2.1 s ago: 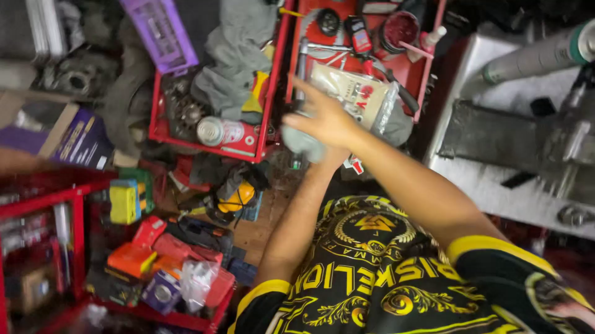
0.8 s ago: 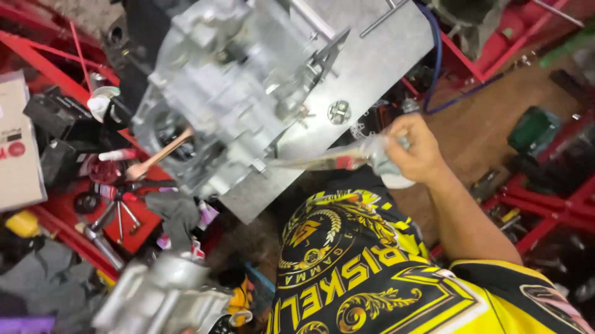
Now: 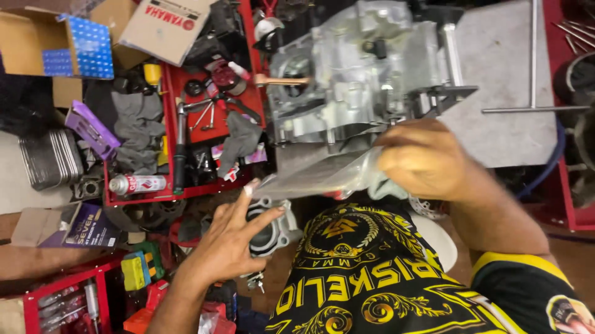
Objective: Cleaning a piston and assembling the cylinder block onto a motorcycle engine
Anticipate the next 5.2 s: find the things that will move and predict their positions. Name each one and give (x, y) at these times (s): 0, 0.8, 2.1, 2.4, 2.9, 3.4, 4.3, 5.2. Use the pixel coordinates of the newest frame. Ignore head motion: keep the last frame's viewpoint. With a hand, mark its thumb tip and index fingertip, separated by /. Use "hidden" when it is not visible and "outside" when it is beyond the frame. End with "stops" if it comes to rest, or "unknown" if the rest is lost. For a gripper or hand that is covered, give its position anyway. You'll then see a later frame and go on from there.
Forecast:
silver cylinder block: (268, 230) (235, 228) (226, 277) (196, 267) (179, 289) (174, 264) (174, 244) (184, 224)
clear plastic parts bag: (316, 174) (288, 180) (229, 221) (207, 215) (178, 228) (175, 213) (194, 217) (203, 182)
tan cardboard sheet: (313, 174) (284, 180) (229, 224) (206, 217) (178, 231) (174, 215) (180, 208) (207, 182)
small grey rag: (379, 178) (342, 195) hidden (348, 179) (196, 190) (168, 208) (195, 233) (220, 207)
steel T-handle wrench: (534, 83) (534, 83) hidden (340, 201) (166, 154) (178, 155) stops
left hand: (259, 261)/(281, 210) (227, 254)/(229, 208) (237, 289)/(217, 258) (201, 282)/(192, 247) (186, 307)/(168, 272) (176, 287)/(169, 243) (181, 260)/(190, 231) (208, 229)/(218, 214)
right hand: (378, 165)/(378, 167) (350, 188)/(348, 177) unknown

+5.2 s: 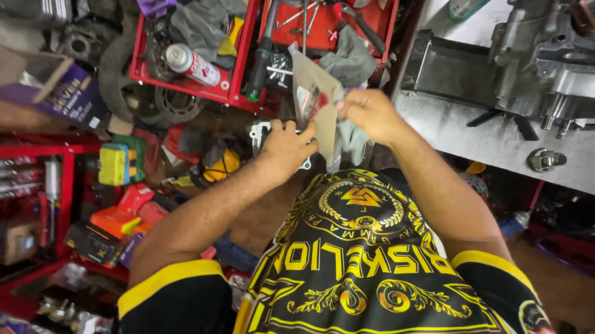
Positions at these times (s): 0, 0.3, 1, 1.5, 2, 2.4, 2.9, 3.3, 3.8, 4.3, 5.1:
silver cylinder block: (270, 141) (273, 142) (300, 166) (298, 166) (295, 162) (294, 161) (287, 155) (286, 159) (282, 154) (288, 153) (283, 165)
clear plastic parts bag: (313, 100) (322, 105) (346, 121) (355, 119) (351, 120) (341, 114) (339, 120) (345, 131) (353, 143) (342, 129) (359, 141)
tan cardboard sheet: (318, 102) (328, 106) (339, 124) (343, 122) (339, 127) (333, 119) (343, 129) (346, 135) (347, 142) (347, 139) (365, 126)
small grey rag: (353, 139) (371, 131) (358, 175) (358, 166) (359, 156) (356, 145) (360, 111) (368, 122) (379, 124) (390, 129) (410, 136)
left hand: (299, 157)/(313, 144) (305, 159)/(318, 148) (295, 189)/(327, 161) (297, 189)/(329, 160) (289, 186)/(325, 158) (304, 170)/(320, 164) (313, 171)/(324, 168) (311, 174)/(321, 170) (307, 165)/(315, 164) (313, 164)/(319, 163) (272, 187)/(305, 155)
right hand: (340, 111)/(341, 118) (360, 91)/(364, 102) (348, 164)/(351, 160) (349, 155)/(350, 149) (343, 150)/(350, 144) (342, 133)/(350, 108) (347, 92)/(346, 75) (358, 104)/(355, 89) (381, 106)/(373, 100) (361, 128)/(351, 112) (404, 116)/(404, 114)

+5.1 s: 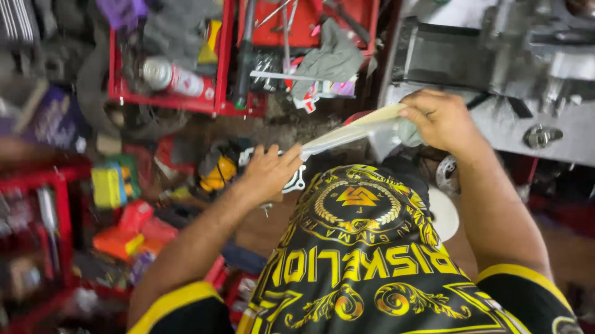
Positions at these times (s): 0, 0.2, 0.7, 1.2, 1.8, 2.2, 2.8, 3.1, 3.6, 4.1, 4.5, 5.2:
silver cylinder block: (279, 173) (286, 178) (289, 173) (317, 147) (270, 12) (292, 5) outside outside outside outside stops
clear plastic parts bag: (353, 137) (329, 143) (301, 154) (253, 117) outside outside outside stops
tan cardboard sheet: (358, 124) (348, 133) (565, 187) outside outside stops
small grey rag: (405, 133) (396, 147) (594, 227) outside (498, 182) (452, 165) outside outside outside outside outside (518, 205)
silver piston: (542, 135) (542, 135) (542, 135) (542, 135) (542, 135) (542, 135) (542, 135) (542, 135) (542, 135) (554, 139) outside (510, 168)
left hand: (271, 197)/(300, 161) (282, 189)/(307, 164) (281, 191)/(299, 148) (333, 162)/(319, 84) (275, 22)/outside (281, 23)/outside outside outside (539, 163)/(540, 133) (546, 152)/(563, 128) outside (513, 190)/(529, 147)
right hand: (398, 112)/(397, 110) (396, 124)/(393, 124) outside outside (504, 168)/(505, 157) (439, 163)/(448, 142) outside outside outside outside outside (500, 192)/(518, 149)

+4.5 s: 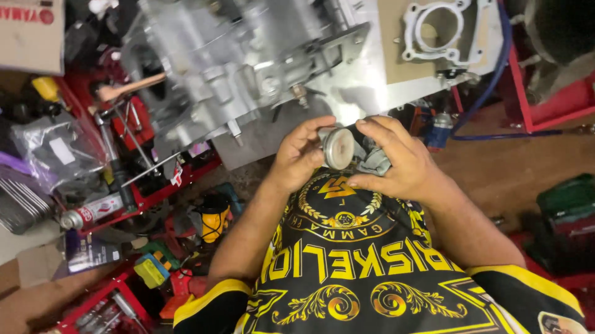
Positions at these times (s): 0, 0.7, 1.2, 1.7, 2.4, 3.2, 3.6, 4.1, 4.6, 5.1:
small grey rag: (374, 160) (271, 229) (265, 223) (301, 218) (308, 238) (294, 228) (306, 228) (300, 234) (301, 240) (302, 244)
silver piston: (337, 148) (246, 204) (239, 215) (272, 216) (274, 216) (275, 206) (280, 215) (272, 218) (273, 231) (280, 239)
left hand: (323, 155)/(332, 120) (253, 223)/(237, 188) (254, 232)/(231, 196) (286, 229)/(263, 202) (287, 221)/(264, 201) (281, 216)/(277, 181) (284, 236)/(268, 205) (284, 239)/(268, 196) (283, 249)/(267, 213) (288, 254)/(277, 225)
right hand: (348, 181)/(360, 123) (255, 224)/(258, 176) (258, 224)/(247, 203) (288, 217)/(281, 199) (314, 231)/(300, 227) (285, 230)/(272, 189) (289, 233)/(280, 180) (289, 235)/(279, 212) (283, 236)/(288, 228) (284, 240)/(295, 237)

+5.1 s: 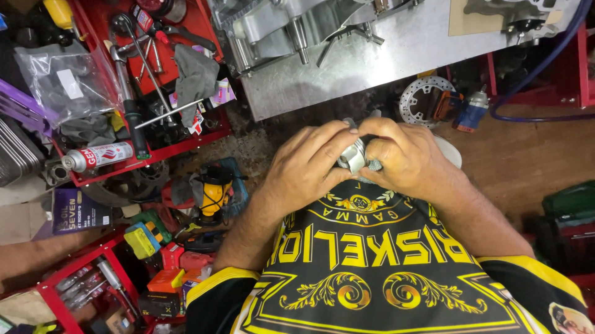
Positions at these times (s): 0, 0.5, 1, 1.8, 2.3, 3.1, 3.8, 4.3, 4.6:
small grey rag: (374, 164) (381, 164) (390, 160) (424, 89) (441, 71) (376, 132) (350, 136) (354, 125) (360, 126)
silver piston: (351, 155) (349, 145) (352, 142) (363, 118) (358, 100) (345, 116) (314, 100) (326, 109) (332, 109)
thin dark piston ring: hidden hidden (359, 142) (421, 57) (431, 27) stops
left hand: (360, 172)/(358, 131) (357, 167)/(347, 121) (349, 165)/(353, 120) (365, 94)/(379, 106) (343, 84)/(364, 81) (331, 109)/(346, 102) (318, 120)/(317, 81) (334, 133)/(318, 92) (338, 130)/(322, 92)
right hand: (350, 163)/(370, 154) (363, 154)/(374, 150) (371, 139)/(369, 116) (415, 78)/(411, 69) (455, 42)/(460, 35) (356, 130)/(358, 106) (340, 126)/(332, 105) (333, 120)/(341, 108) (339, 121)/(351, 114)

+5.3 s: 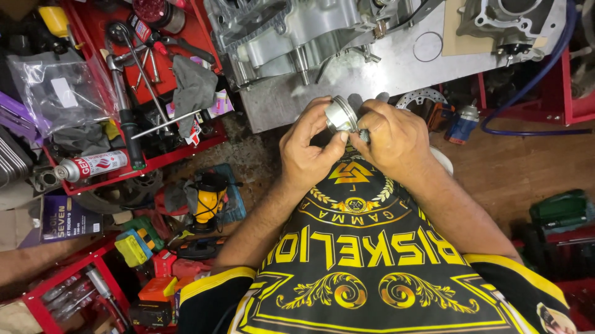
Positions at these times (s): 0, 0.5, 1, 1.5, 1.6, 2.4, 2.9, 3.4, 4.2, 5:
small grey rag: (364, 135) (366, 98) (369, 98) (377, 158) (382, 156) (410, 102) (390, 145) (390, 165) (384, 162) (385, 162)
silver piston: (340, 115) (338, 112) (337, 118) (343, 133) (348, 135) (333, 143) (359, 129) (359, 140) (356, 148) (356, 149)
thin dark piston ring: hidden hidden hidden (355, 132) (359, 133) (412, 66) (420, 54) stops
left hand: (344, 133)/(329, 104) (339, 129)/(324, 102) (337, 135)/(327, 105) (332, 149)/(336, 112) (336, 151)/(342, 115) (322, 127)/(341, 119) (349, 119)/(355, 105) (364, 163)/(362, 115) (348, 187)/(346, 114) (359, 170)/(359, 123)
right hand: (348, 125)/(362, 125) (345, 121)/(358, 122) (347, 126)/(357, 129) (368, 129)/(359, 118) (367, 128)/(363, 123) (421, 72)/(422, 70) (370, 156)/(370, 102) (377, 168)/(366, 107) (365, 174)/(357, 125) (358, 163)/(376, 146)

